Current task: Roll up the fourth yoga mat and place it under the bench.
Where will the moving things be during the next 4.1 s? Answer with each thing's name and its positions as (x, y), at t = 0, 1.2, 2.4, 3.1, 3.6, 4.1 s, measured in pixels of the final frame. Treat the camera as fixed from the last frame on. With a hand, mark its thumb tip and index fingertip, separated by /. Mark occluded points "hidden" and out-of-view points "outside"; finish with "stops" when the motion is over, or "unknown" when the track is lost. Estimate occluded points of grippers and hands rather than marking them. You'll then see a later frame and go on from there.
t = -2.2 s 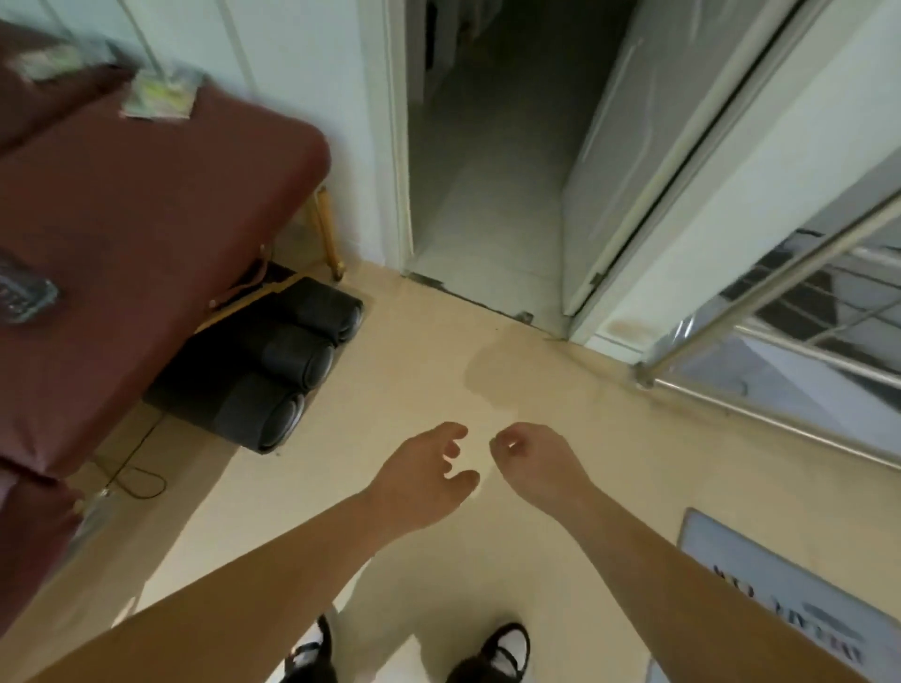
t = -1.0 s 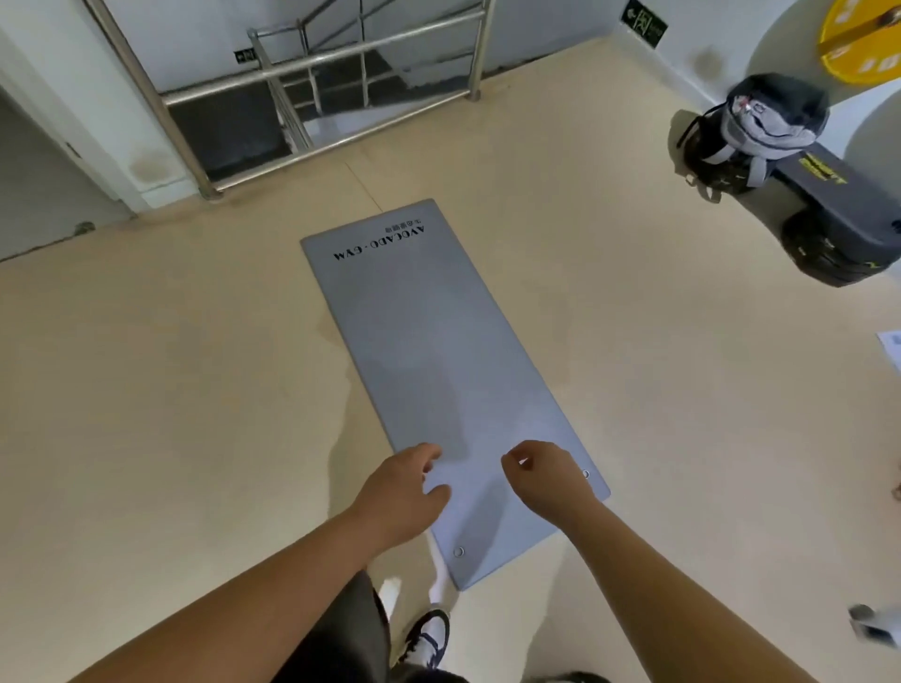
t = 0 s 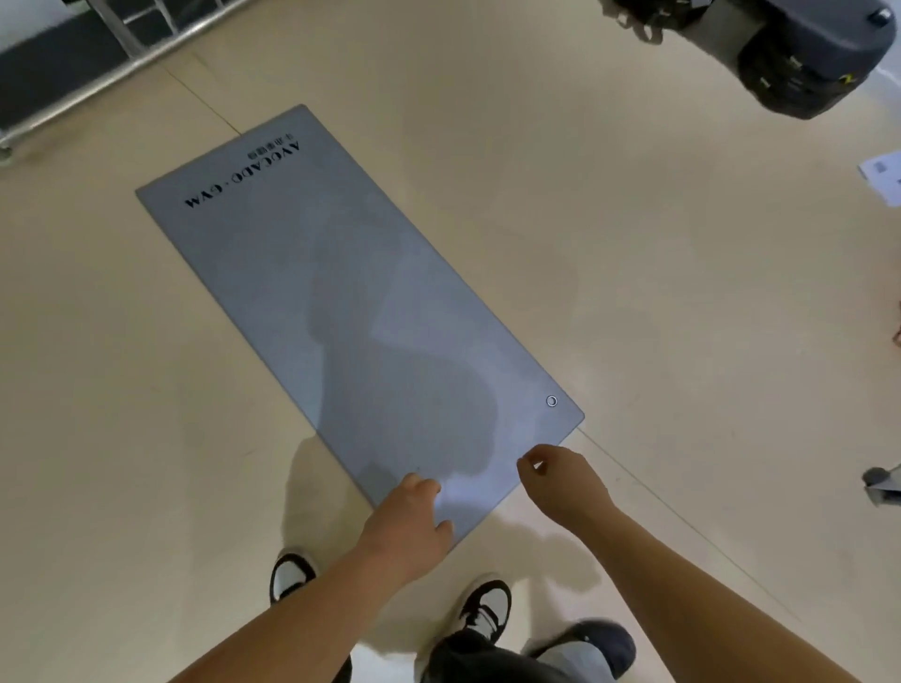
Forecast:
grey-blue yoga mat with black underside: (363, 324) (386, 360) (365, 333) (380, 338) (380, 358) (373, 339)
left hand: (448, 515)/(434, 489) (473, 524)/(448, 478) (392, 426)/(386, 403) (394, 438)/(390, 403) (364, 440)/(372, 422) (368, 437)/(356, 377)
right hand: (524, 457)/(522, 465) (495, 476)/(504, 475) (435, 431)/(417, 382) (427, 420)/(410, 375) (423, 421)/(416, 396) (390, 394)/(376, 352)

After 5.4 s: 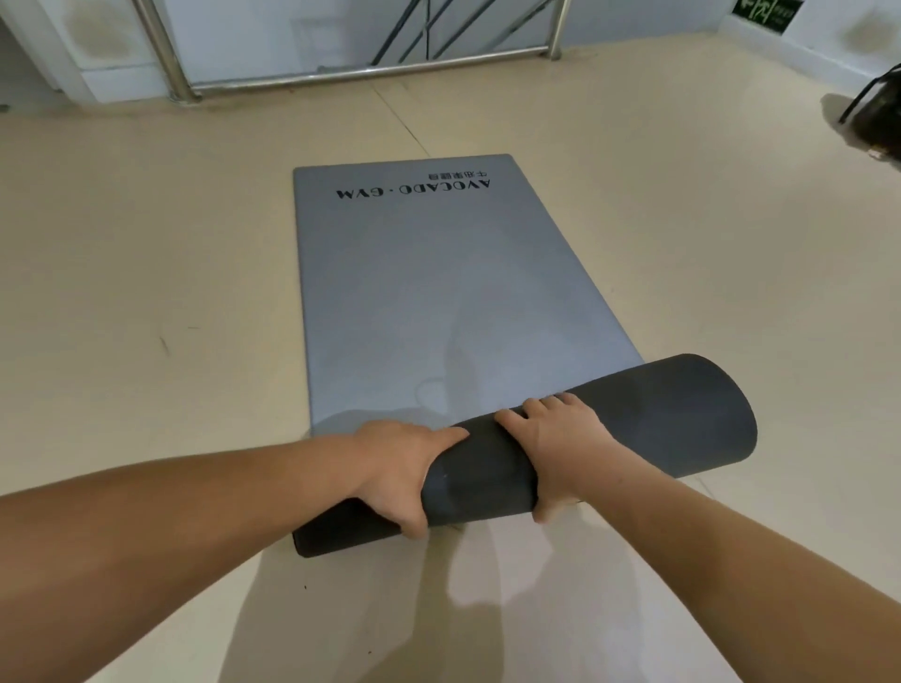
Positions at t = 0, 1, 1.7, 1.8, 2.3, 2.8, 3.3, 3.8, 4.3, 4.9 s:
grey-blue yoga mat with black underside: (479, 380) (470, 372) (454, 445) (451, 450) (441, 417) (426, 459) (404, 419) (383, 465) (349, 426) (338, 438)
left hand: (423, 532)/(468, 433) (409, 493)/(404, 370) (379, 539)/(398, 447) (389, 536)/(414, 437) (404, 516)/(402, 424) (372, 521)/(384, 434) (393, 529)/(364, 400) (355, 517)/(364, 463) (336, 525)/(301, 391) (314, 498)/(308, 435)
right hand: (537, 521)/(503, 423) (482, 446)/(461, 375) (498, 520)/(441, 429) (491, 511)/(438, 417) (443, 437)/(445, 378) (442, 502)/(404, 419) (390, 402)/(396, 382) (413, 494)/(384, 391) (327, 390)/(359, 367) (330, 393)/(405, 380)

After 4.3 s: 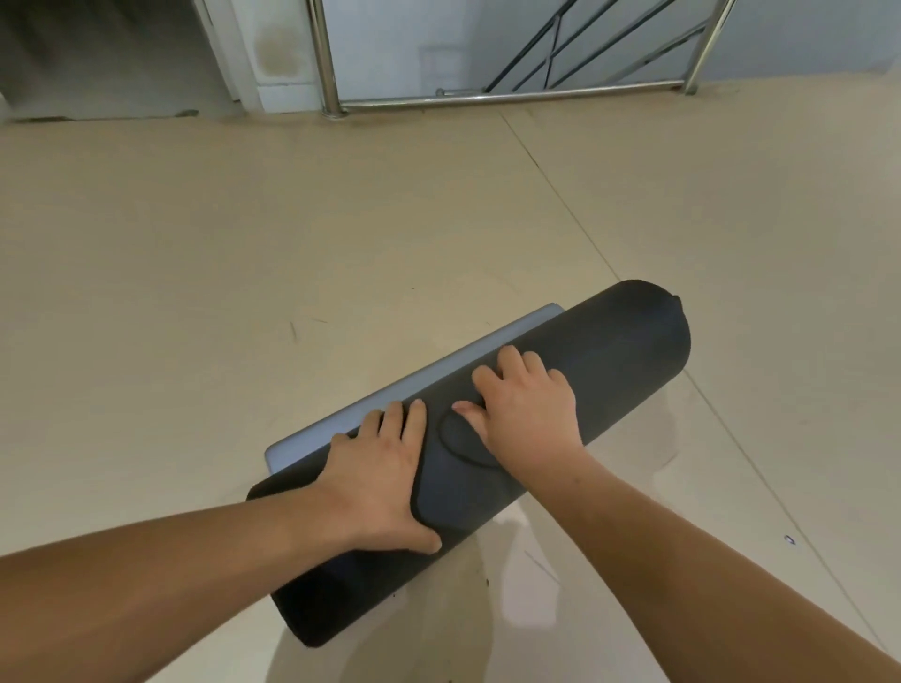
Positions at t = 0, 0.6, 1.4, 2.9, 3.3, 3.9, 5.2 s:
grey-blue yoga mat with black underside: (472, 444) (460, 454) (468, 466) outside outside outside outside
left hand: (451, 542)/(429, 399) (436, 510)/(427, 443) (442, 506)/(419, 494) outside outside outside outside
right hand: (456, 404)/(485, 386) (466, 410)/(526, 406) (476, 520)/(520, 482) outside outside outside outside

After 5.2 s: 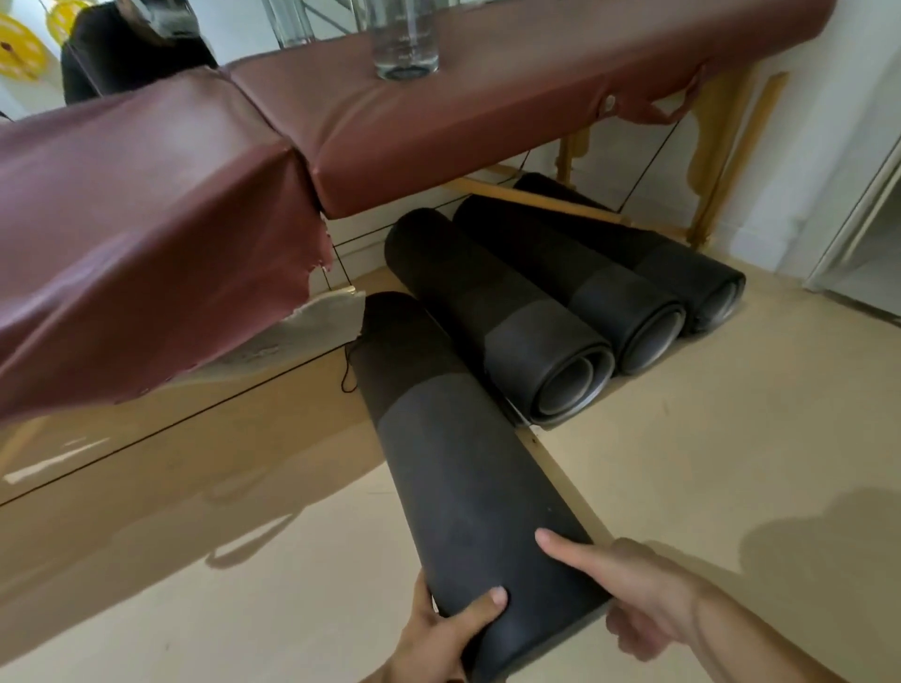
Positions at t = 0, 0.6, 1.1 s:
grey-blue yoga mat with black underside: (465, 472) (417, 388) (416, 370)
left hand: (519, 618)/(470, 568) (463, 455)/(395, 424) (459, 435)/(402, 398)
right hand: (527, 536)/(574, 585) (486, 499)/(478, 462) (514, 485)/(507, 450)

